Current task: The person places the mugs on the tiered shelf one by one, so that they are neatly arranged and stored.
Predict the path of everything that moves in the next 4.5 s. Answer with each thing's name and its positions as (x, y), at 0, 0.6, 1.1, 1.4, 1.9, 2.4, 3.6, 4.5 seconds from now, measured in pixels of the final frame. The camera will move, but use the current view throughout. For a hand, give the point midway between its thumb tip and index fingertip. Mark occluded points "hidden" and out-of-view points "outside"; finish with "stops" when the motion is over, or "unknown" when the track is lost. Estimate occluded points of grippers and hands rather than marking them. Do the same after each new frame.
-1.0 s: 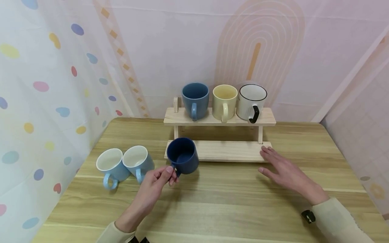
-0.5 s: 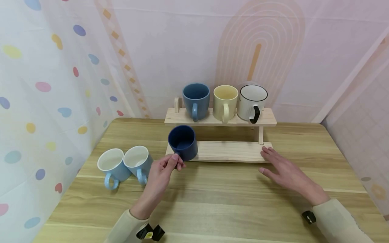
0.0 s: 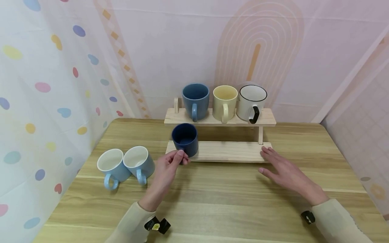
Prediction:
left hand: (177, 154) (182, 151) (182, 151) (182, 150) (180, 151) (172, 152) (127, 170) (118, 178)

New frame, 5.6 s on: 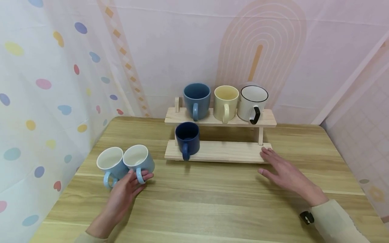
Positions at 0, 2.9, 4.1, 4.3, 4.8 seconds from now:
light blue mug with white interior: (139, 161) (167, 143) (213, 141) stops
left hand: (133, 169) (156, 168) (203, 163) (206, 160) (207, 156)

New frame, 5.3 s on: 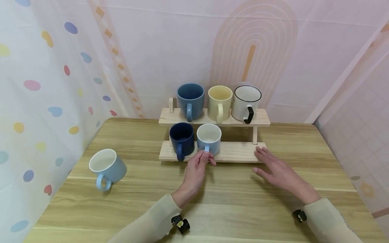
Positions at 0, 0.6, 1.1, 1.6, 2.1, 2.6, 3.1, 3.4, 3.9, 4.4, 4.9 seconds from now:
left hand: (202, 154) (204, 152) (203, 154) (195, 157) (180, 160) (153, 154) (114, 152) (93, 157) (66, 171) (83, 178) (91, 178)

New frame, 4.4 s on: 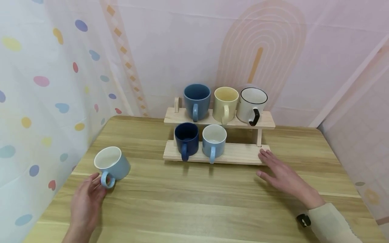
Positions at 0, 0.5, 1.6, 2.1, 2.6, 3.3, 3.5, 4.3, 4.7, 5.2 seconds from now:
light blue mug with white interior: (112, 163) (112, 163) (111, 163) (116, 153) (127, 144) (167, 140) (180, 140) (221, 142) (236, 145) (242, 144)
left hand: (88, 175) (96, 175) (99, 173) (104, 170) (114, 168) (150, 166) (162, 166) (203, 164) (220, 163) (232, 159)

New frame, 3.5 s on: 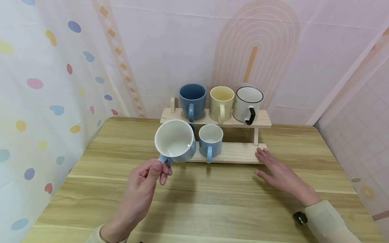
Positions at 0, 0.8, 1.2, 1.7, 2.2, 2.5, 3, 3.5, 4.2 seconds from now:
light blue mug with white interior: (176, 140) (217, 141) (232, 144) (239, 143) stops
left hand: (158, 166) (199, 164) (216, 162) (229, 158) (233, 154) (234, 152) (236, 152) (232, 154) unknown

